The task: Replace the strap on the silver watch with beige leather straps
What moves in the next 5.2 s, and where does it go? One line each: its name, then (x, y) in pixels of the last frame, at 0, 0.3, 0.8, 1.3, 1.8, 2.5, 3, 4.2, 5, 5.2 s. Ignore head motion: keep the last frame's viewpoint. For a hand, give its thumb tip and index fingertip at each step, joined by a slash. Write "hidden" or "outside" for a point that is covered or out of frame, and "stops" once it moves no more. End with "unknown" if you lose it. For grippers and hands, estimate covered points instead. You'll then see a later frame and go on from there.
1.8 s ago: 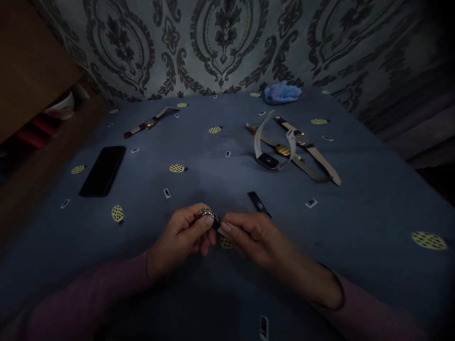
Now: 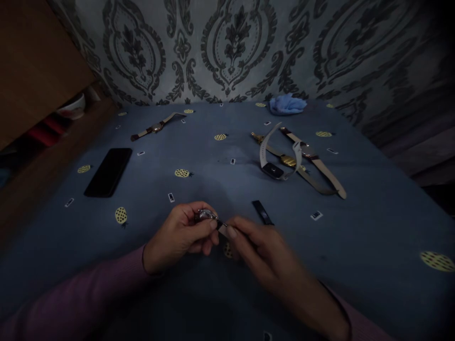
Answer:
right hand: (225, 228)/(228, 251) (227, 225)/(224, 243) (228, 222)/(218, 237) (234, 223)/(230, 237) (233, 223)/(235, 246) (229, 228)/(234, 254) (229, 228)/(231, 251) (227, 226)/(237, 252) (224, 227)/(229, 253) (223, 228)/(228, 253)

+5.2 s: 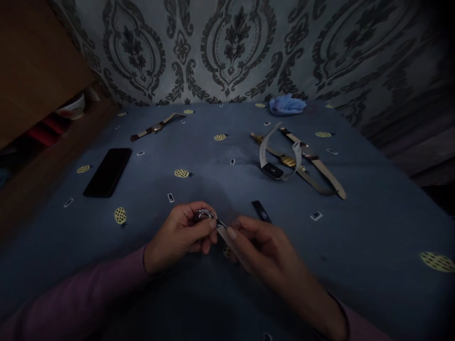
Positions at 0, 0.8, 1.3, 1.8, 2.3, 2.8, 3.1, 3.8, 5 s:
silver watch with leather strap: (205, 215) (209, 216) (211, 219) (212, 220) (211, 220) (210, 220) (212, 221) (217, 225) (214, 229)
thin metal spring bar tool: (223, 224) (225, 222) (226, 223) (228, 222) (226, 224) (224, 225) (227, 225) (231, 231) (228, 231)
left hand: (222, 220)/(217, 224) (223, 216)/(219, 223) (220, 214)/(218, 230) (221, 215)/(214, 231) (220, 214)/(216, 232) (220, 213)/(215, 231) (222, 216)/(217, 233) (226, 229)/(223, 240) (225, 226)/(222, 240)
right hand: (223, 228)/(227, 253) (227, 225)/(236, 249) (229, 227)/(240, 251) (231, 226)/(240, 250) (230, 226)/(241, 254) (229, 229)/(237, 255) (231, 228)/(244, 255) (236, 235)/(243, 260) (233, 235)/(248, 260)

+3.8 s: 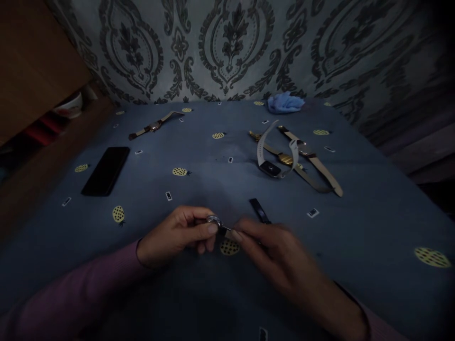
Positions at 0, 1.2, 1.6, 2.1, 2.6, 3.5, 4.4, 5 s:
left hand: (222, 226)/(220, 237) (222, 224)/(218, 237) (221, 224)/(218, 234) (218, 221)/(217, 237) (218, 220)/(216, 235) (221, 218)/(216, 234) (225, 220)/(218, 232) (223, 223)/(218, 228)

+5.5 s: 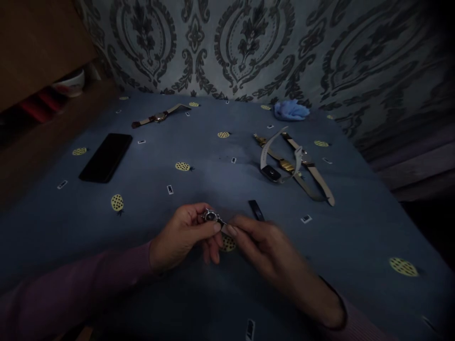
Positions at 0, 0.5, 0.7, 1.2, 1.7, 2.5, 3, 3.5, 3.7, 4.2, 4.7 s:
left hand: (227, 224)/(218, 227) (223, 219)/(218, 225) (223, 219)/(216, 223) (223, 221)/(217, 225) (225, 222)/(217, 226) (223, 211)/(222, 224) (227, 214)/(222, 223) (224, 214)/(219, 223) stops

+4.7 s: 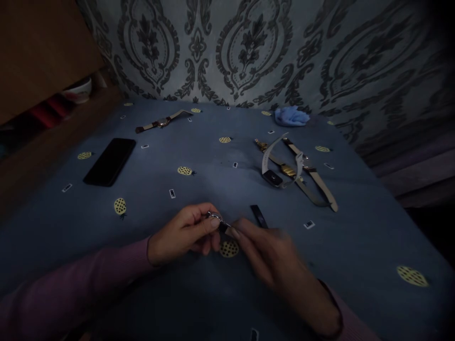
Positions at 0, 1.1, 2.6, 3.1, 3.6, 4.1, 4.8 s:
silver watch with leather strap: (215, 219) (215, 217) (212, 217) (212, 217) (211, 217) (233, 211) (238, 215)
thin metal spring bar tool: (227, 224) (228, 222) (226, 223) (225, 222) (225, 222) (249, 217) (256, 225)
left hand: (224, 219)/(220, 229) (226, 219)/(219, 224) (227, 224)/(224, 230) (227, 222)/(220, 229) (227, 223)/(220, 230) (253, 220)/(244, 227) (257, 217)/(249, 227)
right hand: (234, 234)/(239, 251) (234, 231)/(233, 245) (231, 231)/(232, 247) (230, 228)/(238, 253) (230, 228)/(238, 253) (255, 224)/(262, 250) (259, 229)/(270, 255)

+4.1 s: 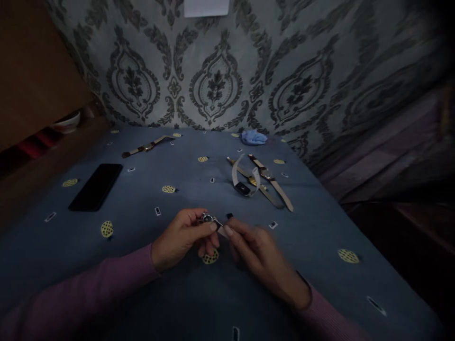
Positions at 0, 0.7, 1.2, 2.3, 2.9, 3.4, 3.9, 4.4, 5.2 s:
silver watch with leather strap: (208, 220) (212, 223) (213, 226) (204, 238) (202, 242) (201, 241) (200, 238) (199, 237) (197, 237)
thin metal spring bar tool: (220, 224) (226, 229) (226, 232) (217, 238) (215, 241) (214, 241) (214, 240) (212, 239) (210, 240)
left hand: (223, 225)/(218, 232) (225, 222)/(222, 231) (223, 224)/(217, 229) (214, 239)/(210, 241) (212, 241)/(209, 254) (211, 239)/(205, 252) (210, 236)/(203, 250) (210, 240)/(202, 250) (210, 243)/(203, 248)
right hand: (225, 228)/(232, 250) (228, 231)/(238, 253) (228, 236)/(236, 254) (218, 241)/(234, 261) (218, 244)/(228, 263) (218, 246)/(226, 263) (217, 244)/(223, 261) (216, 245)/(222, 262) (214, 247)/(219, 264)

